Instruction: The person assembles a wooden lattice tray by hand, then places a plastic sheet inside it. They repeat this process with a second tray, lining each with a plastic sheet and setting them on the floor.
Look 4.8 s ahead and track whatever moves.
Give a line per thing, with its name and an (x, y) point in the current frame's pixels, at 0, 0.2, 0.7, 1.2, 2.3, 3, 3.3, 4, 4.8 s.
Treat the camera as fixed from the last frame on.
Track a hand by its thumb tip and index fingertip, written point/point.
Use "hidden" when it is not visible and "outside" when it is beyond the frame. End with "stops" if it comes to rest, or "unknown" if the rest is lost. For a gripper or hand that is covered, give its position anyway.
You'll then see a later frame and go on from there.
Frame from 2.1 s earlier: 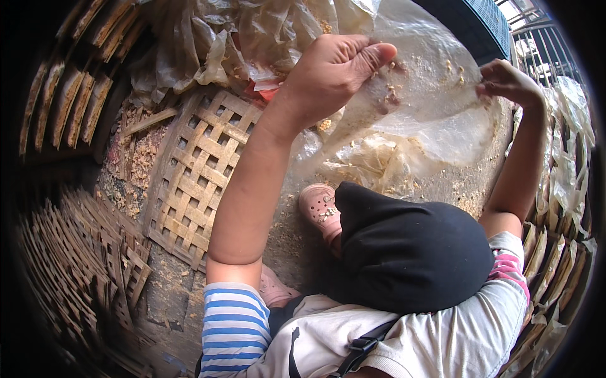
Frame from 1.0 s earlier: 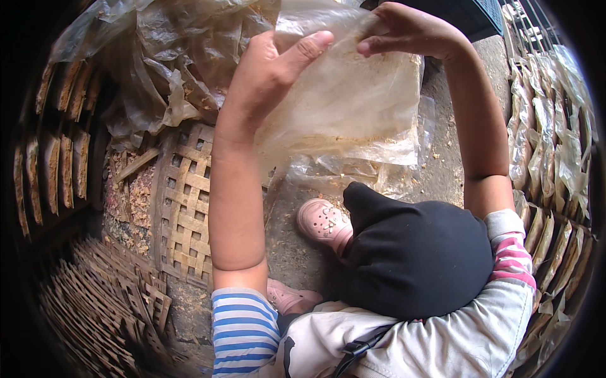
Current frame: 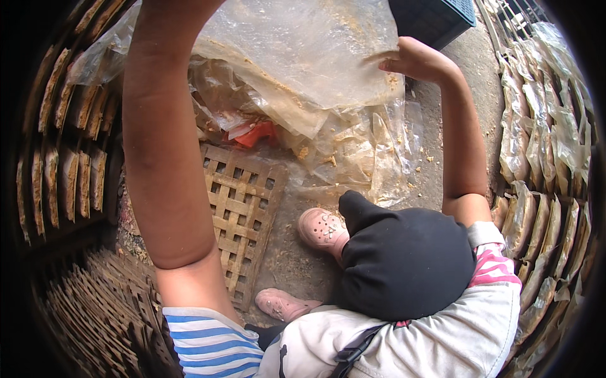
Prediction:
translucent plastic sheet: (303, 52) (307, 57) (302, 51) (290, 56) (347, 64) (317, 62) (362, 73) (384, 67) (302, 43)
right hand: (371, 59)/(368, 47) (353, 32)/(348, 38) (382, 60)/(389, 66) (397, 70)/(397, 65) (386, 32)/(375, 13) (418, 48)/(414, 47) outside (394, 25)/(381, 1) (370, 35)/(368, 35)

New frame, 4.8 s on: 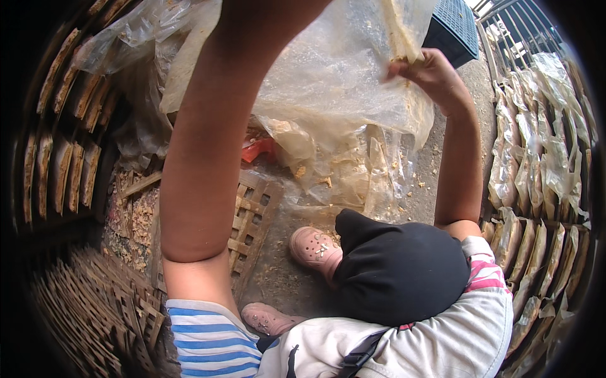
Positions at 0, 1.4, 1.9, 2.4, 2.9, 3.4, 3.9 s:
translucent plastic sheet: (327, 66) (319, 74) (320, 76) (313, 74) (382, 118) (369, 114) (338, 118)
right hand: (388, 66)/(385, 65) (399, 92)/(396, 92) (397, 93)/(395, 85) (428, 72)/(423, 67) (409, 65)/(407, 58) (421, 89)/(416, 79) (401, 81)/(404, 71)

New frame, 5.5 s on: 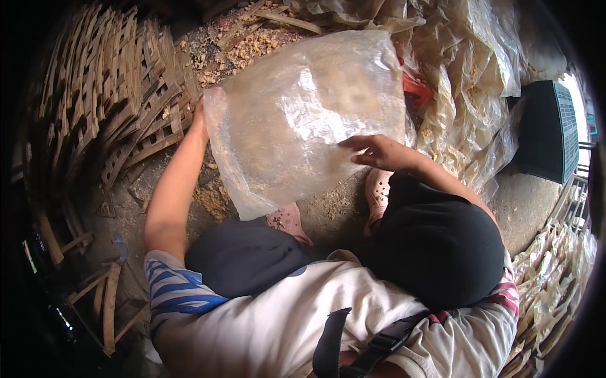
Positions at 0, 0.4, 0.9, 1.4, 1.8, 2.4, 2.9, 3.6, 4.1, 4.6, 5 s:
translucent plastic sheet: (305, 118) (301, 114) (303, 105) (282, 115) stops
woven wooden lattice tray: hidden hidden hidden hidden hidden hidden (121, 296) (112, 264) (156, 119) (318, 14) (318, 101)
left hand: (216, 91)/(219, 91) (207, 105)/(220, 103) (226, 107)/(224, 100) unknown
right hand: (353, 162)/(340, 147) (381, 147)/(379, 131) (396, 119)/(393, 105) (407, 125)/(406, 122) (414, 122)/(410, 127) (428, 109)/(419, 105) (386, 64)/(379, 58) (338, 87)/(328, 87) (379, 40)/(367, 35) (455, 69)/(445, 60) (423, 72)/(417, 70)

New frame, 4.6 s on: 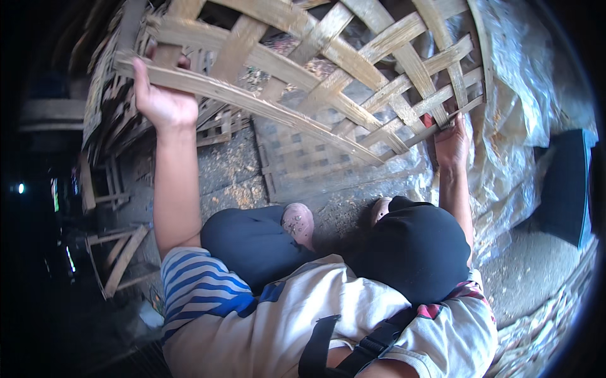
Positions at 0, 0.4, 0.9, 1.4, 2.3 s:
woven wooden lattice tray: (317, 66) (337, 135) (325, 145) (320, 152) (335, 143)
left hand: (130, 64)/(151, 46) (244, 173)/(254, 176) (259, 199)/(262, 205) (258, 209)/(253, 205) (267, 196)/(259, 196)
right hand: (463, 113)/(456, 104) (436, 116)/(432, 113) (402, 108)/(405, 97) (391, 109)/(394, 98) (458, 153)/(468, 137)

